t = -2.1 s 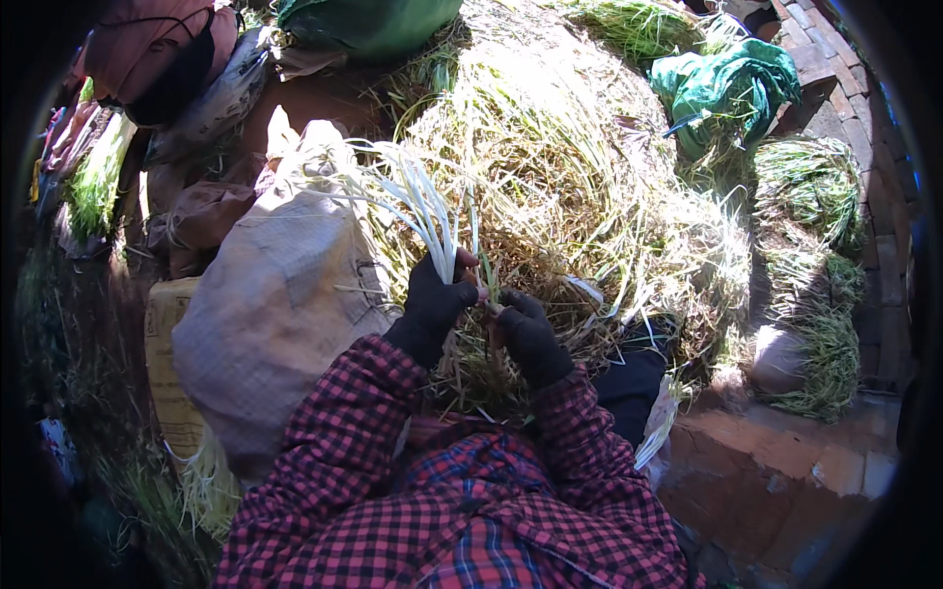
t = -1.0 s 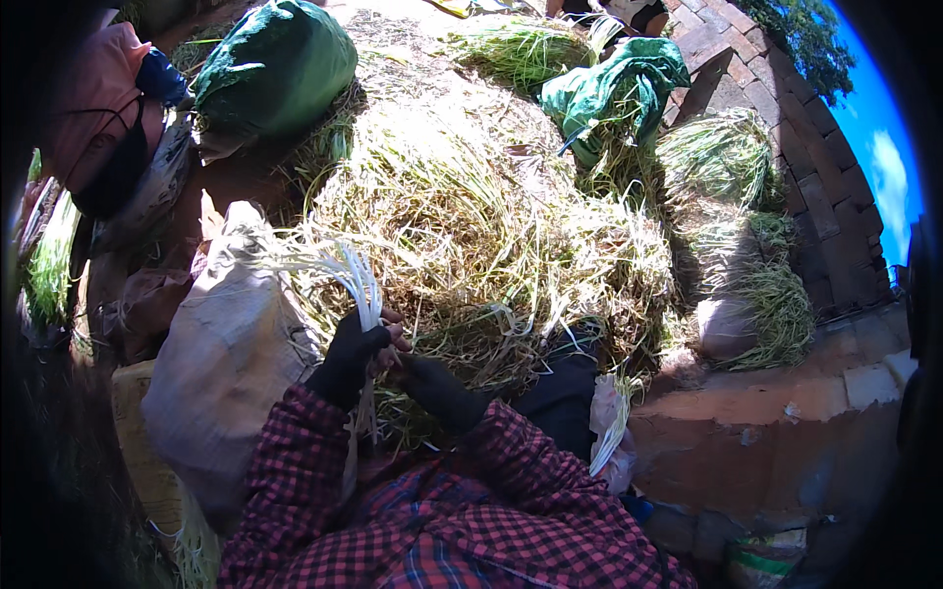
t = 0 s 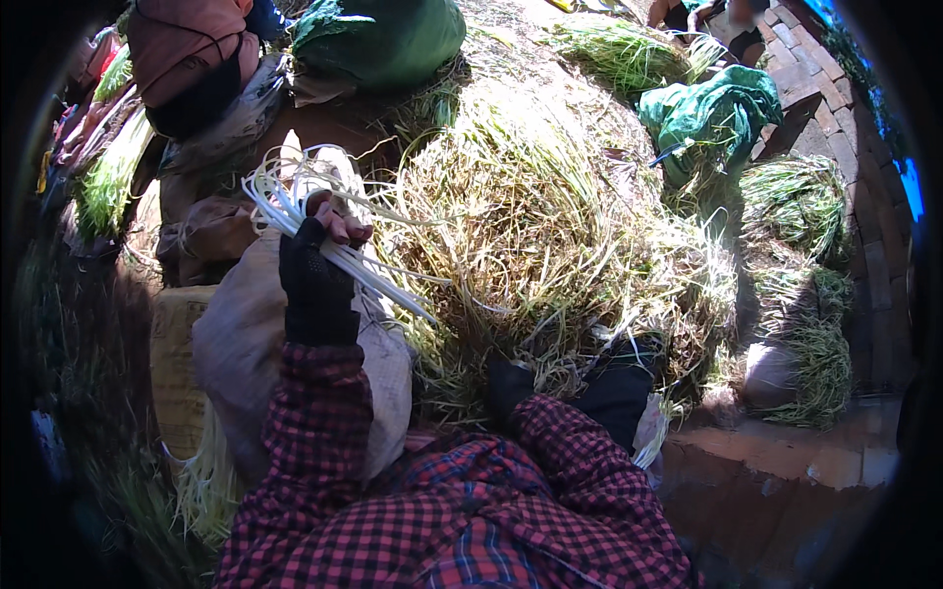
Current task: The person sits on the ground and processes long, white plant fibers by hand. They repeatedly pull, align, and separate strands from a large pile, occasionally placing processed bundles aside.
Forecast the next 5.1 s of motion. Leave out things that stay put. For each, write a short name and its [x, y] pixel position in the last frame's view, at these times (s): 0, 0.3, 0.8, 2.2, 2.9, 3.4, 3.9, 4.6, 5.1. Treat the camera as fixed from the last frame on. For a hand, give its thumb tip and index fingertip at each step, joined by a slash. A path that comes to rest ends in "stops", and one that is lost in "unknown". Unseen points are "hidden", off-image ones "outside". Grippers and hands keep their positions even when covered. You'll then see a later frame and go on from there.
bundle of peeled white stalks: [312, 236] [249, 245] [274, 246] [365, 243] [428, 274] [430, 275] [384, 256] [421, 276] [480, 300]
clump of dry leaf peelings: [494, 361] [505, 376] [711, 304] [671, 279] hidden hidden hidden hidden hidden
long pale green stalk: hidden hidden hidden [494, 291] [475, 310] [472, 302] [449, 296] [463, 308] [494, 295]
left hand: [321, 211]/[329, 194] [244, 217]/[244, 196] [267, 208]/[267, 185] [391, 232]/[393, 228] [460, 294]/[453, 288] [466, 297]/[459, 294] [426, 264]/[415, 242] [458, 292]/[451, 281] [499, 320]/[501, 319]
right hand: [488, 386]/[493, 359] [525, 402]/[527, 382] [756, 310]/[775, 297] [509, 347]/[517, 346] [484, 350]/[480, 346] [486, 324]/[480, 323] [520, 348]/[521, 347] [490, 372]/[482, 376] [508, 340]/[502, 340]

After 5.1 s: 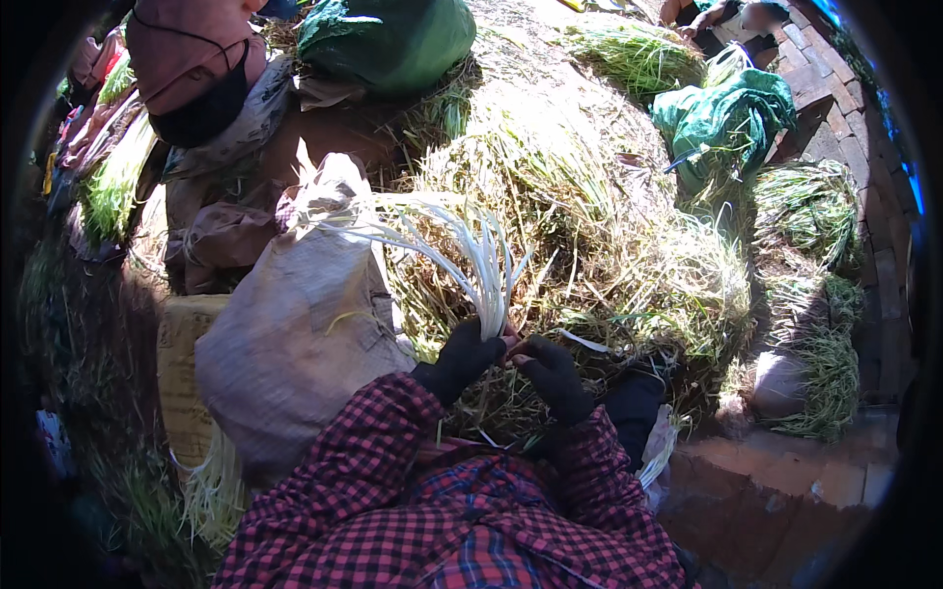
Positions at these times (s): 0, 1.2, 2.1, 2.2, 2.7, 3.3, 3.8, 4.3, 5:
bundle of peeled white stalks: [491, 317] [518, 341] [518, 337] [518, 337] [521, 339] [471, 319] [351, 247] [384, 263] [397, 268]
left hand: [509, 338]/[512, 337] [522, 376]/[522, 365] [520, 374]/[522, 361] [520, 374]/[521, 360] [519, 377]/[521, 365] [476, 348]/[489, 345] [366, 253]/[382, 245] [401, 260]/[408, 255] [419, 266]/[422, 263]
right hand: [518, 359]/[513, 358] [587, 335]/[584, 345] [541, 327]/[550, 320] [542, 328]/[549, 324] [556, 325]/[559, 328] [555, 332]/[555, 330] [521, 321]/[521, 305] [581, 258]/[593, 249] [582, 266]/[612, 253]

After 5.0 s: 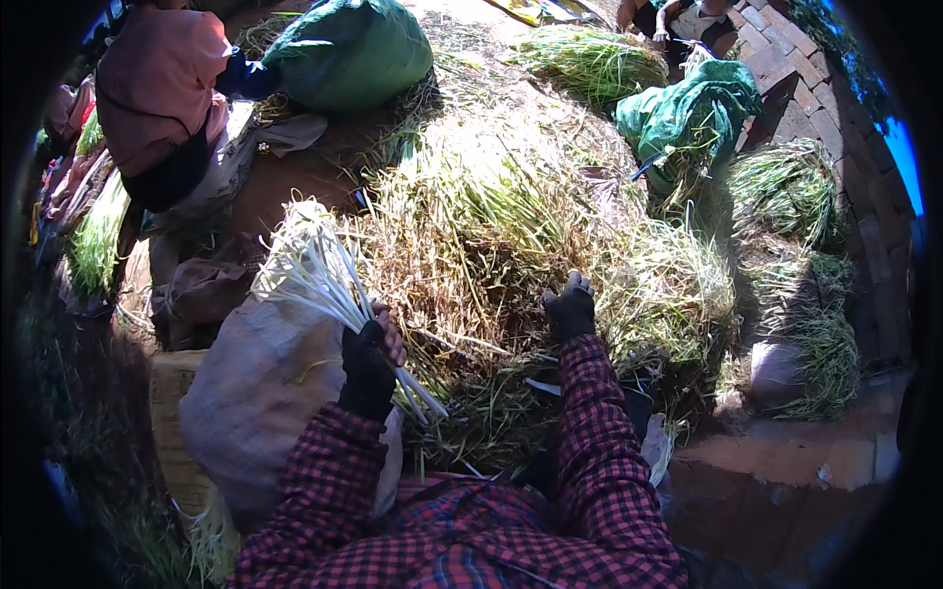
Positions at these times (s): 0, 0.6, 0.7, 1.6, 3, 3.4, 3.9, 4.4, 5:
bundle of peeled white stalks: [359, 318] [367, 316] [364, 315] [366, 318] [335, 310] [376, 320] [496, 356] [463, 360] [461, 352]
handful of leafy green stalks: [530, 221] [461, 288] [441, 282] [523, 240] hidden hidden hidden hidden hidden
clump of brown and green stalks: hidden hidden hidden [429, 308] [477, 350] [464, 376] [515, 407] [529, 398] [520, 405]
left hand: [380, 314]/[383, 310] [389, 312]/[390, 309] [387, 313]/[388, 310] [390, 314]/[389, 312] [355, 300]/[357, 289] [395, 313]/[394, 305] [501, 374]/[502, 367] [449, 389]/[451, 381] [465, 379]/[464, 371]
right hand: [550, 291]/[579, 273] [488, 353]/[508, 342] [488, 356]/[506, 342] [551, 316]/[581, 291] [566, 391]/[571, 387] [530, 438]/[535, 427] [553, 440]/[563, 426] [619, 369]/[629, 364] [460, 571]/[455, 565]

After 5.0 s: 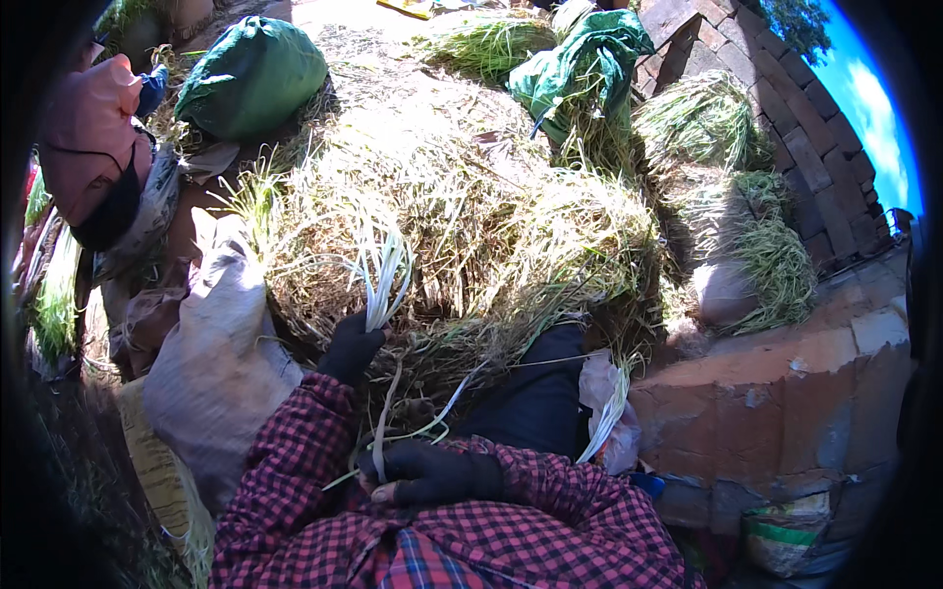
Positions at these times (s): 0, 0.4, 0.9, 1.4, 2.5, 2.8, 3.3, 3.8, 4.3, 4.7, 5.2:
bundle of peeled white stalks: [376, 312] [278, 295] [296, 276] [307, 281] [300, 280] [302, 282] [310, 283] [312, 277] [302, 281] stops
handful of leafy green stalks: hidden hidden [446, 214] [458, 217] [497, 214] [456, 217] [477, 208] [513, 216] [412, 235] stops
left hand: [383, 336]/[384, 330] [301, 308]/[302, 305] [308, 272]/[312, 267] [324, 273]/[326, 272] [319, 273]/[321, 274] [323, 276]/[325, 276] [331, 276]/[332, 276] [328, 275]/[329, 275] [320, 273]/[321, 272] [325, 268]/[327, 270] [324, 266]/[325, 268]
right hand: [385, 502]/[385, 501] [448, 327]/[449, 318] [455, 275]/[484, 255] [458, 272]/[488, 257] [508, 272]/[519, 267] [472, 276]/[494, 255] [494, 253]/[508, 242] [494, 254]/[509, 239] [445, 291]/[450, 279] [465, 282]/[470, 284] [449, 274]/[456, 277]

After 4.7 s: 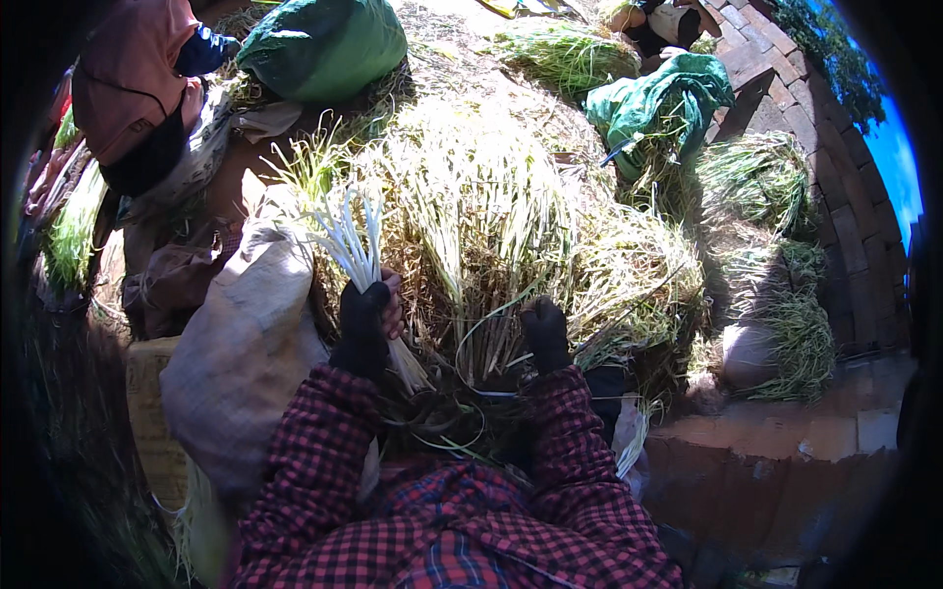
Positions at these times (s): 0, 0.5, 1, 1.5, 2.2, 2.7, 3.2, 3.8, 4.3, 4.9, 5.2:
bundle of peeled white stalks: [368, 280] [364, 281] [385, 289] [429, 305] [403, 295] [403, 292] [326, 270] [437, 311] [269, 276] [340, 277] [356, 275]
long pale green stalk: hidden [517, 268] [498, 292] [460, 315] [457, 330] [460, 330] [413, 327] [454, 314] hidden hidden hidden
long pale green stalk: hidden hidden hidden hidden hidden hidden hidden hidden [558, 315] [525, 328] [518, 328]
left hand: [393, 276]/[392, 277] [394, 275]/[393, 276] [415, 287]/[412, 285] [459, 327]/[447, 309] [447, 305]/[434, 286] [439, 302]/[423, 282] [367, 267]/[351, 254] [458, 315]/[458, 312] [271, 243]/[287, 245] [359, 255]/[365, 262] [378, 259]/[380, 266]
right hand: [524, 307]/[527, 310] [510, 296]/[515, 300] [494, 330]/[504, 327] [456, 376]/[460, 369] [480, 351]/[485, 352] [488, 343]/[490, 346] [588, 345]/[604, 336] [465, 360]/[460, 369] [570, 325]/[568, 325] [539, 352]/[524, 350] [521, 361]/[522, 353]

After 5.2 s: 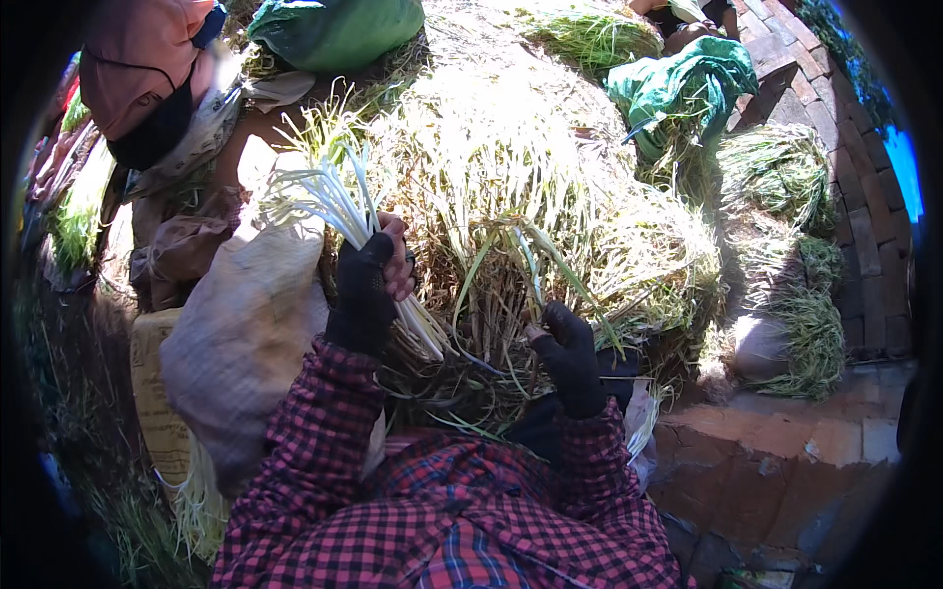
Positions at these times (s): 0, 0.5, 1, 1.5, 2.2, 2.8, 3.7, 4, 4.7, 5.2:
bundle of peeled white stalks: [368, 240] [435, 273] [456, 283] [456, 282] [394, 262] [296, 235] [370, 247] [455, 278] [334, 237] [368, 250]
long pale green stalk: [535, 302] [468, 310] [490, 313] [472, 313] [455, 300] [365, 272] [493, 237] [493, 292] hidden hidden
left hand: [392, 224]/[394, 232] [465, 295]/[455, 278] [479, 315]/[479, 292] [479, 290]/[474, 288] [434, 252]/[440, 262] [320, 211]/[331, 224] [403, 236]/[420, 239] [482, 288]/[489, 292] [355, 216]/[371, 229] [376, 220]/[379, 244]
right hand: [537, 336]/[538, 328] [473, 360]/[481, 352] [495, 335]/[493, 335] [475, 352]/[474, 345] [498, 372]/[500, 364] [532, 361]/[536, 338] [586, 304]/[571, 306] [471, 340]/[461, 334] [516, 296]/[519, 295] [524, 330]/[528, 320]

